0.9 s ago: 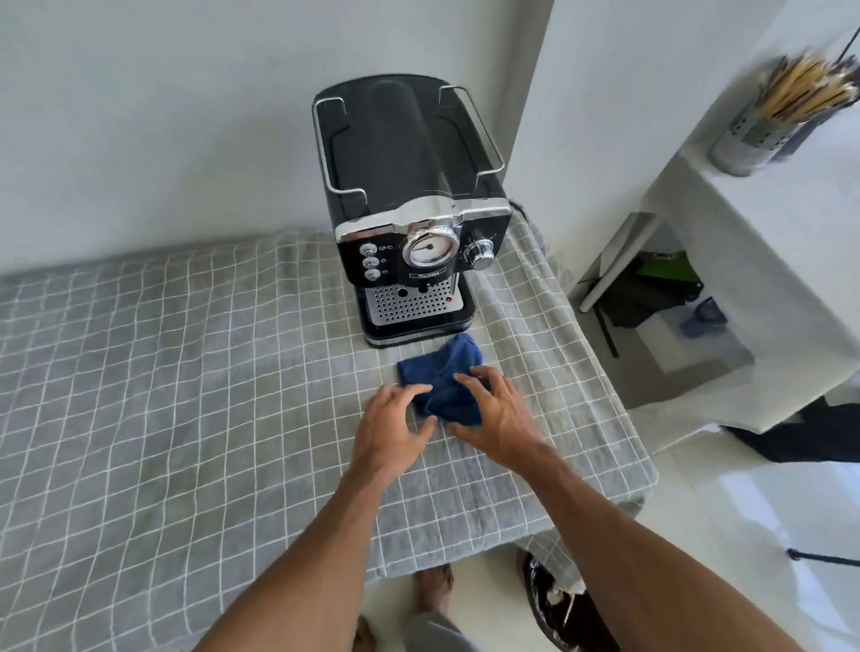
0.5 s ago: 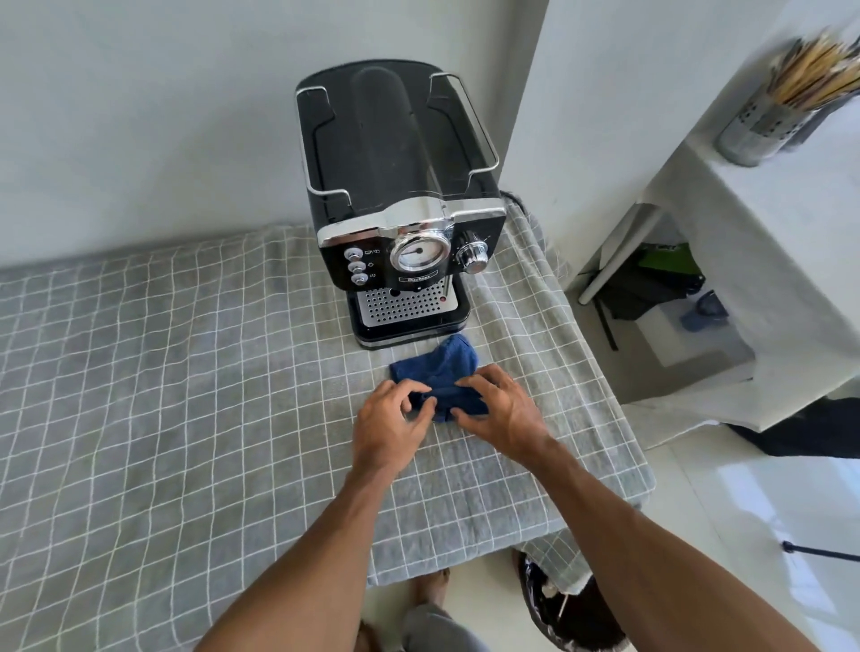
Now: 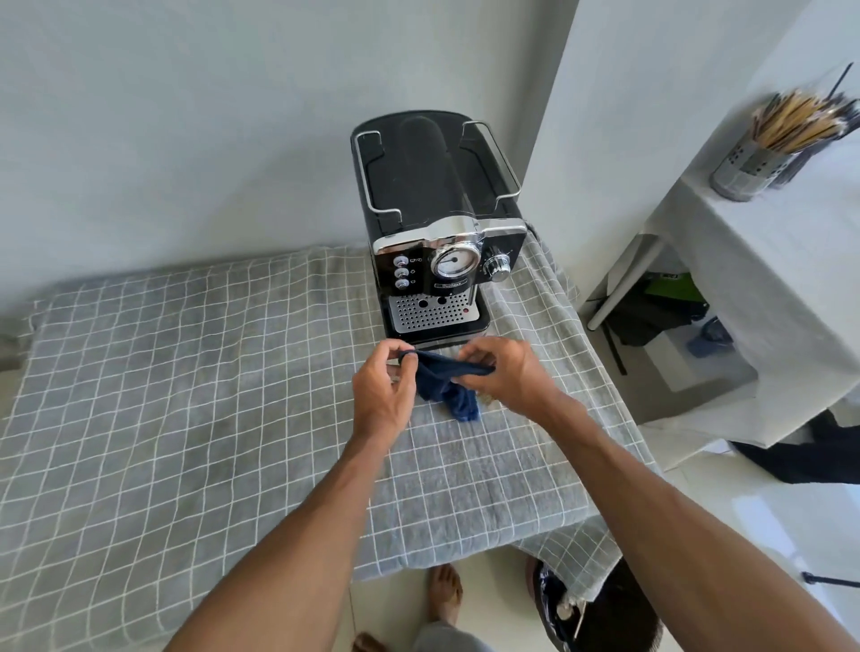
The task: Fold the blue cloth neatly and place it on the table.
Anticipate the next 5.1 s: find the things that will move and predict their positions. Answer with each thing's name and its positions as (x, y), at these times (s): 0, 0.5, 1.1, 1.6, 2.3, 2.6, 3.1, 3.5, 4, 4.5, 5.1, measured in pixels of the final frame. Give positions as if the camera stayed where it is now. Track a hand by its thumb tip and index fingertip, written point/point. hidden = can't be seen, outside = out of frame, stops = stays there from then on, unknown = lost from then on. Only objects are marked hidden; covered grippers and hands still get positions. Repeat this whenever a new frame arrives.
blue cloth: (445, 378) (422, 412) (427, 410) (431, 388) (417, 403) (418, 396) (425, 382) (420, 362) (440, 387) (439, 418) (434, 396)
left hand: (411, 355)/(413, 351) (373, 335)/(386, 340) (382, 332)/(405, 348) (396, 335)/(390, 326) (401, 332)/(402, 315) (392, 333)/(394, 319) (390, 331)/(381, 320) (388, 291)/(377, 260) (413, 423)/(402, 413) (417, 430)/(409, 425) (407, 400)/(383, 380)
right hand: (461, 381)/(458, 368) (453, 353)/(449, 348) (474, 344)/(465, 340) (496, 323)/(487, 323) (433, 375)/(422, 361) (452, 352)/(442, 342) (472, 308)/(472, 287) (474, 289)/(474, 277) (497, 401)/(497, 393) (485, 410)/(482, 402) (456, 387)/(475, 376)

